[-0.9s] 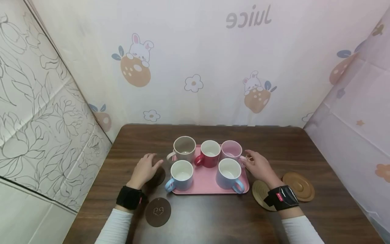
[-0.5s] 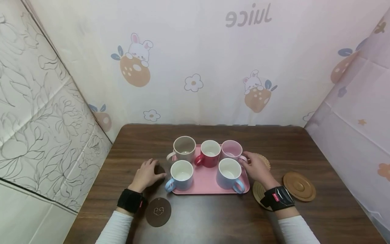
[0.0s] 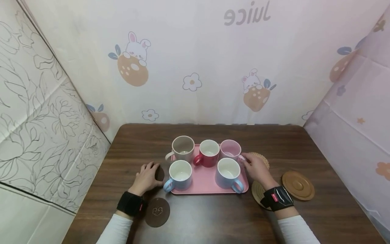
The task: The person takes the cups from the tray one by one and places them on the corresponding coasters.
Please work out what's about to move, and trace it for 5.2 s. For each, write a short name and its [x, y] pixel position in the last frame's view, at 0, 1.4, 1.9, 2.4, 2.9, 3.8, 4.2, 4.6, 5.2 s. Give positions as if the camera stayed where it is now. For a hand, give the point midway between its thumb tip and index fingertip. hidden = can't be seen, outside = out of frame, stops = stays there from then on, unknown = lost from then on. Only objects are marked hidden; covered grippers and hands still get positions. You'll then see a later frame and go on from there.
dark brown round coaster: [154, 176] [154, 175] [153, 161] [150, 148] [149, 140] stops
left hand: [166, 174] [165, 172] [163, 159] [158, 147] [157, 140] stops

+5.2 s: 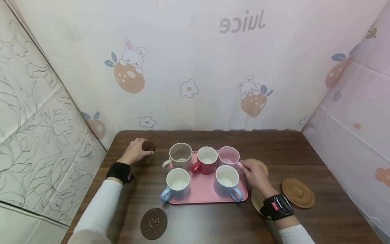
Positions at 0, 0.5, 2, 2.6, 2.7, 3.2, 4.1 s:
dark brown round coaster: [154, 224] [154, 224] [154, 224] [154, 220] [154, 219] [153, 219] [146, 198]
left hand: [155, 147] [158, 158] [165, 216] [166, 218] [166, 220] [165, 221] [156, 198]

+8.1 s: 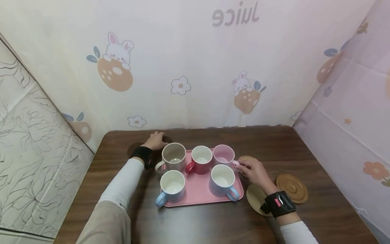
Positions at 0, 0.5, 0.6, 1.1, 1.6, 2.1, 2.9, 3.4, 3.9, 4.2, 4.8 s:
left hand: [172, 140] [166, 131] [163, 131] [157, 141] [158, 158] [165, 164] stops
right hand: [243, 167] [242, 167] [242, 166] [242, 166] [243, 165] [243, 165] [244, 164] [256, 157] [253, 163] [253, 165] [253, 167]

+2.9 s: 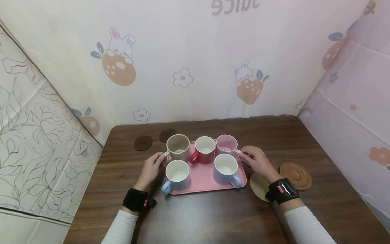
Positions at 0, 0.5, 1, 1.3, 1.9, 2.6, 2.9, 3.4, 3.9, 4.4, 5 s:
woven rattan coaster: [252, 154] [252, 154] [252, 155] [250, 155] [250, 155] [252, 150] [249, 138] [226, 123] [203, 126] [196, 133] [197, 134]
right hand: [247, 154] [259, 147] [256, 154] [256, 155] [256, 157] [258, 151] [255, 139] [232, 124] [210, 127] [202, 135] [203, 134]

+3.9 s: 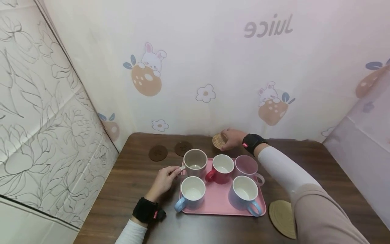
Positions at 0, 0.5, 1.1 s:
woven rattan coaster: [221, 141] [212, 147] [213, 148]
right hand: [228, 143] [219, 150] [220, 149]

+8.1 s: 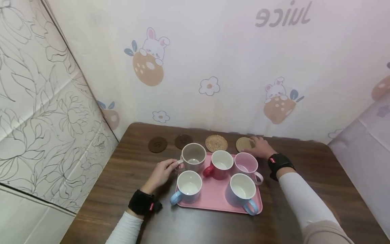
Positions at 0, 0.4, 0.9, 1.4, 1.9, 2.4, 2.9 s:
right hand: [253, 144] [258, 147] [267, 153] [285, 164] [311, 188] [316, 201] [317, 202]

